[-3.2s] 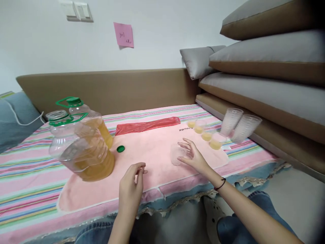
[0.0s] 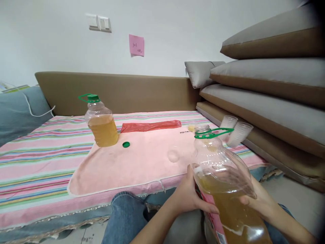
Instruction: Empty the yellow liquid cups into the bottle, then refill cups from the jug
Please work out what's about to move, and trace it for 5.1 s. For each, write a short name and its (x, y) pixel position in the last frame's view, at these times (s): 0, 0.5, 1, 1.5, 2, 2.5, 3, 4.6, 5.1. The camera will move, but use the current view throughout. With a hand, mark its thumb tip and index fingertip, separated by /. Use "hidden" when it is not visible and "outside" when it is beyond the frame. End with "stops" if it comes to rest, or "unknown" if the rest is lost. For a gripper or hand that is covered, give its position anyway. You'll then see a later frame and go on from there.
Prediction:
uncapped clear jug of yellow liquid: (229, 193) (228, 191) (227, 190) (226, 192) (225, 190) (225, 191) (223, 189) (220, 188) (220, 188)
right hand: (239, 194)/(227, 153) (228, 182)/(221, 155) (220, 173)/(214, 152) (217, 173)/(210, 153) (212, 172)/(208, 152) stops

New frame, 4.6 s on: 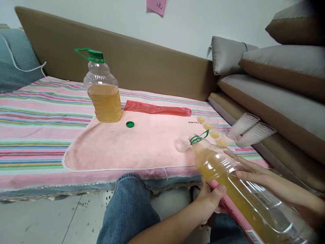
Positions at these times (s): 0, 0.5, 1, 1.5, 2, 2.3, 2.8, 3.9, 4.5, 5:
uncapped clear jug of yellow liquid: (244, 192) (243, 191) (243, 191) (243, 191) (244, 191) (244, 191) (244, 191) (239, 186) (210, 166) (158, 134)
left hand: (225, 186)/(219, 178) (223, 183)/(218, 178) (223, 183)/(218, 177) (224, 183)/(217, 176) (224, 184)/(218, 176) (224, 184)/(217, 175) (224, 183)/(218, 175) (222, 177)/(214, 160) (204, 192)/(188, 144) (128, 152)/(122, 134)

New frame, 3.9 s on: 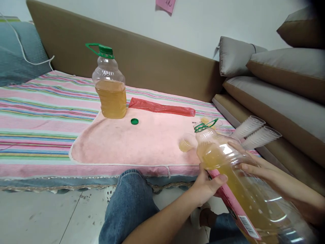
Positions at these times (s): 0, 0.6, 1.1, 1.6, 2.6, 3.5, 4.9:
uncapped clear jug of yellow liquid: (244, 186) (215, 165) (165, 131) (125, 116) (110, 117) stops
clear plastic cup: (187, 143) (187, 143) (187, 143) (187, 143) (187, 143) (187, 142) (202, 112)
left hand: (228, 176)/(219, 160) (212, 189)/(195, 142) (137, 146)/(130, 129) (106, 147)/(94, 137) (133, 146)/(124, 136) (194, 147)/(182, 131) (205, 114)/(199, 103)
right hand: (236, 161)/(227, 142) (227, 175)/(225, 134) (154, 154)/(176, 115) (102, 130)/(130, 98) (116, 124)/(138, 95) (206, 141)/(201, 140) (210, 139)/(206, 137)

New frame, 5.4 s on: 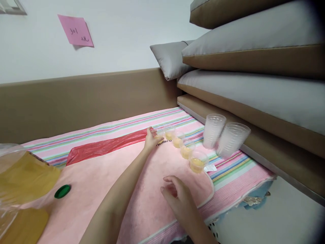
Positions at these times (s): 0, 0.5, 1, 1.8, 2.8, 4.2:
clear plastic cup: hidden hidden hidden (231, 133) (243, 125) (131, 207)
left hand: (164, 138)/(153, 126) (162, 131)/(153, 120) (221, 121)/(219, 111) (250, 135)/(259, 117) (255, 126)/(277, 99) outside/(134, 191)
right hand: (164, 187)/(163, 180) (169, 182)/(167, 177) (233, 158)/(230, 153) (235, 149)/(246, 135) (233, 151)/(247, 139) (199, 186)/(217, 162)

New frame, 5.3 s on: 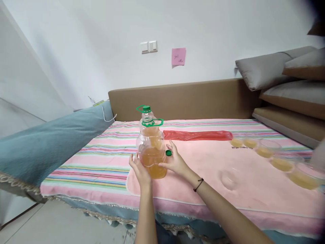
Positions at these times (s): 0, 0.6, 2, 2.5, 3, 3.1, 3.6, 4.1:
uncapped clear jug of yellow liquid: (152, 149) (153, 150) outside outside outside outside outside outside
left hand: (134, 158)/(132, 154) (134, 159)/(138, 154) outside/(315, 228) outside/(299, 227) outside/(304, 226) outside/(309, 230) outside outside
right hand: (158, 166)/(169, 140) (152, 159)/(168, 134) outside outside outside/(319, 206) outside/(317, 206) outside/(309, 208) outside/(305, 206)

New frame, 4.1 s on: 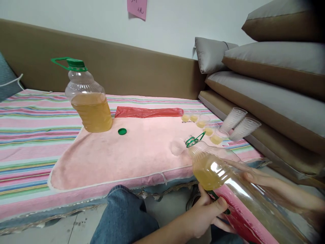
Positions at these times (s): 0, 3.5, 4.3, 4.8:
left hand: (225, 203)/(221, 179) (222, 201)/(222, 186) (223, 201)/(222, 186) (223, 202)/(225, 185)

